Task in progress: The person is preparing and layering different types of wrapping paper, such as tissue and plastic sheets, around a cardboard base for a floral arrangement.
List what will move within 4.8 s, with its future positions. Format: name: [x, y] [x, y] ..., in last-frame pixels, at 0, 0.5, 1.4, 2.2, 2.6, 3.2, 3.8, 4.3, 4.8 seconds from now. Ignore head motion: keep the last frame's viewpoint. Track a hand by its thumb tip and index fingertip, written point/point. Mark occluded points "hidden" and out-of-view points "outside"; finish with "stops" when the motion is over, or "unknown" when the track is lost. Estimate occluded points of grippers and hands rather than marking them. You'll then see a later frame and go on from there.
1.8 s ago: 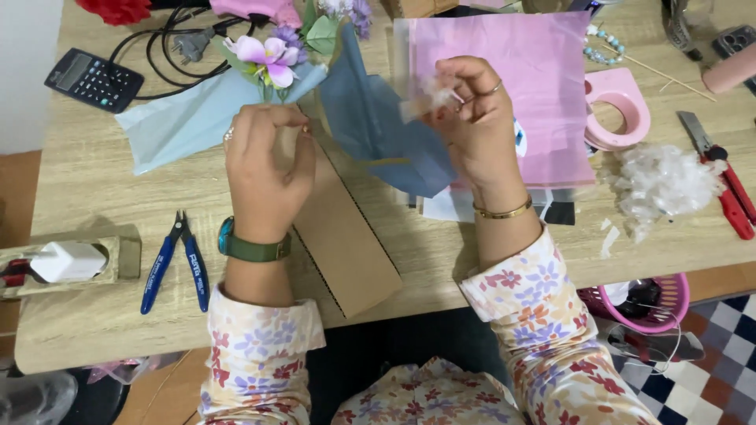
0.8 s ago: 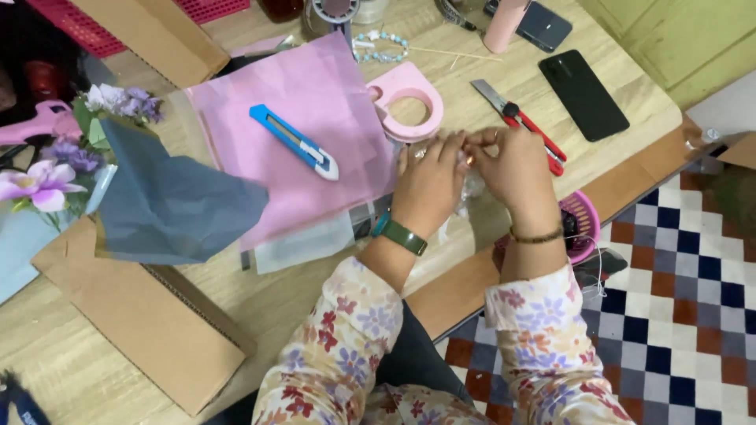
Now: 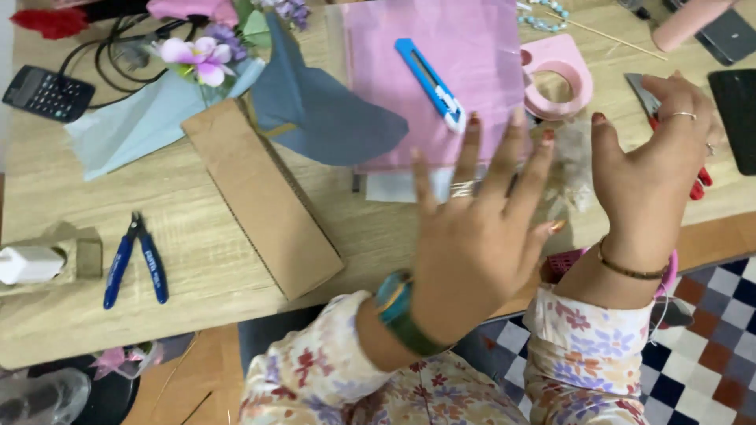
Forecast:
dark blue wrapping sheet with gold edge: [313, 109] [313, 109] [289, 112] [296, 113] [293, 118] [325, 89] [308, 162] [326, 196] [328, 198]
light blue wrapping sheet: [142, 120] [142, 120] [142, 120] [152, 124] [155, 113] [154, 97] [147, 86] [132, 86] [127, 86]
cardboard strip with flowers attached: [262, 198] [262, 198] [249, 219] [245, 222] [247, 218] [240, 222] stops
left hand: [553, 222]/[548, 141] [235, 95]/[220, 105] [257, 150]/[252, 129] [240, 149]/[245, 142] [240, 145]/[252, 110] [255, 148]/[244, 106] [231, 116]/[232, 102] [226, 109]/[224, 87] [235, 110]/[240, 99]
right hand: [607, 118]/[643, 80] [300, 199]/[281, 82] [282, 123]/[278, 112] [309, 139]/[290, 105] [308, 143]/[284, 112] [345, 117]/[326, 86] [302, 158]/[298, 151] [266, 136]/[273, 118] [266, 121]/[262, 118]

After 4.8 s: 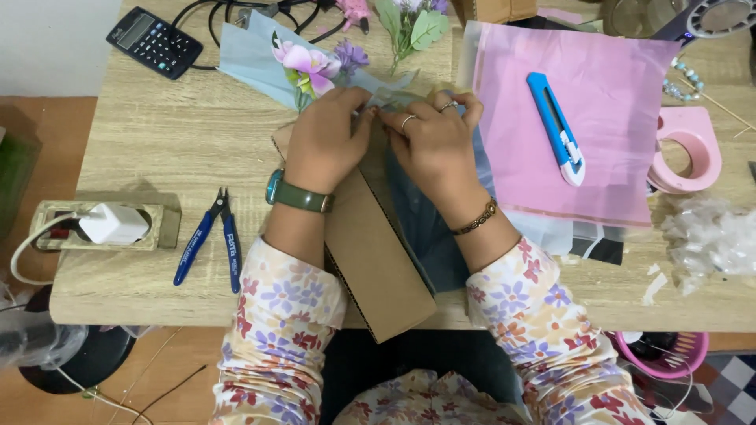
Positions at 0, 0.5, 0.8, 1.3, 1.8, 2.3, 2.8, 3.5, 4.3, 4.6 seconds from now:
dark blue wrapping sheet with gold edge: [425, 218] [428, 222] [430, 224] [431, 225] [439, 225] [465, 210] [460, 225] [445, 221] [445, 208] [448, 209]
light blue wrapping sheet: [266, 61] [268, 64] [268, 64] [267, 66] [277, 61] [274, 59] [294, 74] stops
left hand: [368, 111]/[371, 100] [362, 102]/[359, 111] [363, 104]/[357, 113] [372, 129]/[367, 99] [355, 125]/[369, 118] [340, 124]/[361, 114] [418, 123]/[404, 109] [418, 140]/[426, 115] [423, 137]/[430, 112] [426, 143]/[438, 122]
right hand: [391, 128]/[387, 124] [396, 130]/[381, 127] [396, 131]/[381, 128] [397, 122]/[394, 124] [410, 125]/[405, 130] [451, 116]/[442, 125] [434, 126]/[416, 92] [408, 139]/[426, 104] [447, 117]/[447, 111] [459, 118]/[456, 117]

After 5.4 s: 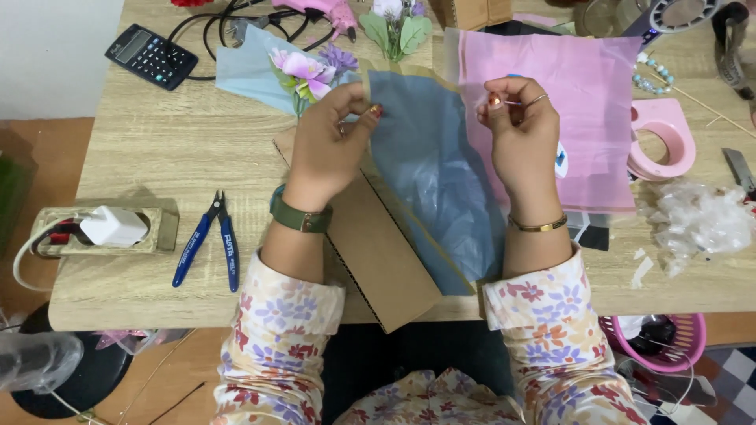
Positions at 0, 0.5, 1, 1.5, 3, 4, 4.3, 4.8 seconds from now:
dark blue wrapping sheet with gold edge: [431, 175] [563, 212] [573, 202] [532, 178] [450, 211] [440, 236] stops
pink wrapping sheets: [553, 118] [551, 114] [530, 113] stops
left hand: [370, 110]/[371, 90] [522, 179]/[558, 156] [560, 158]/[583, 100] [519, 153]/[544, 117] [417, 123]/[399, 80] [422, 149]/[429, 145] [427, 144]/[432, 139] [424, 133]/[430, 139]
right hand: [497, 99]/[487, 87] [553, 141]/[559, 111] [693, 221]/[676, 198] [642, 180]/[648, 156] [478, 145]/[469, 129] [442, 158]/[441, 132] [443, 152]/[440, 144] [443, 150]/[440, 147]

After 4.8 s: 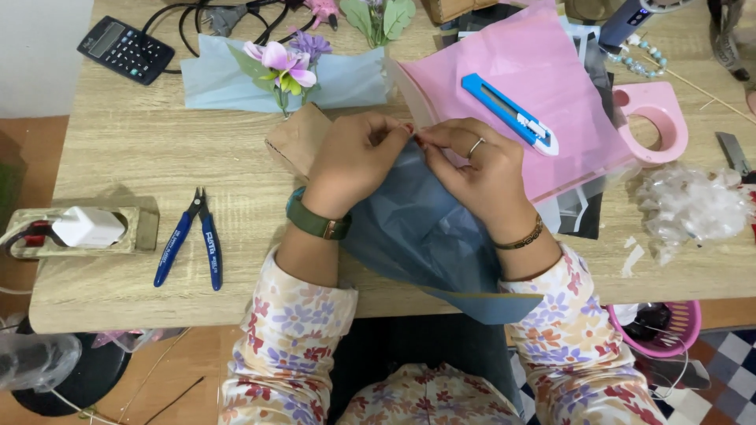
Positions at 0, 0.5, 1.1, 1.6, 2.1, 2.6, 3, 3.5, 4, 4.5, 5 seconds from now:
dark blue wrapping sheet with gold edge: [423, 227] [421, 230] [424, 229] [424, 231] [419, 221] [425, 220] [428, 220] [428, 226] [430, 202] [584, 344] [561, 318]
left hand: [402, 122]/[410, 128] [399, 123]/[409, 134] [406, 123]/[415, 136] [407, 124]/[418, 133] [395, 113]/[404, 119] [391, 104]/[399, 110] [395, 109]/[398, 118] [442, 167]/[415, 112] [394, 107]/[387, 97] [734, 242]/[694, 232] [672, 236]/[687, 186]
right hand: [422, 139]/[418, 136] [418, 141]/[414, 139] [429, 141]/[421, 141] [431, 146]/[423, 146] [429, 162]/[432, 163] [454, 171]/[467, 178] [437, 156]/[439, 133] [451, 134]/[445, 145] [505, 109]/[498, 120] outside [711, 195]/[741, 167]

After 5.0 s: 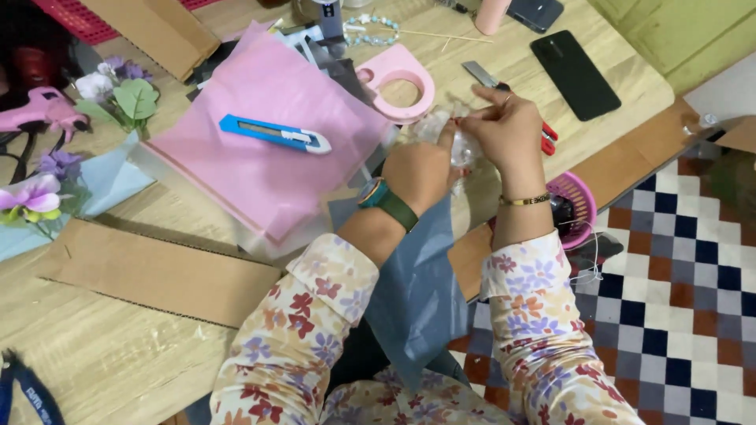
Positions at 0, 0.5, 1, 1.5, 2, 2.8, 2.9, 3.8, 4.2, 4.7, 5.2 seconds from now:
dark blue wrapping sheet with gold edge: [413, 283] [343, 225] [218, 146] [207, 158] [192, 166] [159, 193] [162, 200] [265, 233] [409, 155] [372, 146] [322, 176]
left hand: [458, 172]/[449, 126] [318, 101]/[300, 116] [63, 166]/[9, 161] [175, 211]/[143, 192] [172, 217]/[150, 187] [181, 215]/[138, 188] [183, 214]/[142, 184] [266, 244]/[229, 212] [393, 152]/[371, 109] [342, 148]/[336, 140] [312, 185]/[311, 180]
right hand: [462, 127]/[471, 94] [408, 129]/[402, 83] [246, 81]/[253, 93] [255, 95]/[260, 108] [246, 104]/[252, 118] [175, 199]/[179, 201] [182, 203]/[184, 202] [289, 196]/[288, 201] [472, 94]/[467, 101] [459, 158]/[461, 150] [346, 178]/[333, 177]

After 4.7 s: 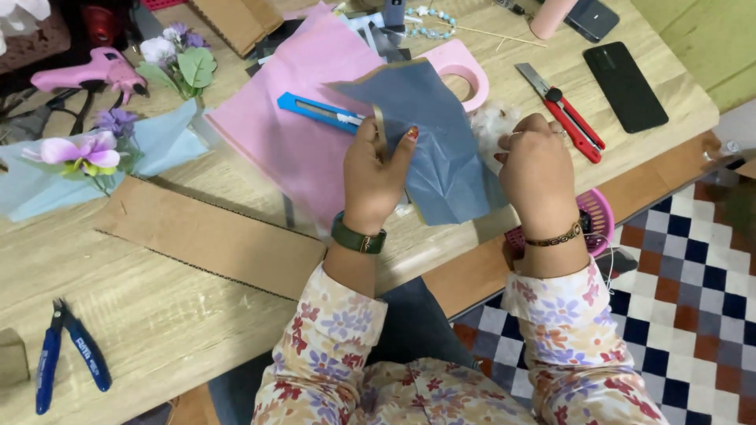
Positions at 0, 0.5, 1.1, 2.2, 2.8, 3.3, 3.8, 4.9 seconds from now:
dark blue wrapping sheet with gold edge: [431, 136] [383, 160] [358, 162] [346, 154] [389, 153] [395, 109] [404, 140] [342, 180]
left hand: [403, 135]/[394, 127] [373, 167]/[369, 163] [367, 178]/[367, 182] [360, 174]/[371, 178] [360, 165]/[369, 178] [382, 124]/[350, 165] [358, 166]/[355, 151] [356, 212]/[340, 187]
right hand: [504, 158]/[506, 150] [412, 163]/[401, 160] [367, 168]/[371, 170] [368, 166]/[372, 171] [541, 85]/[538, 104] [515, 160]/[500, 150] [477, 140]/[522, 96] [364, 192]/[362, 182]

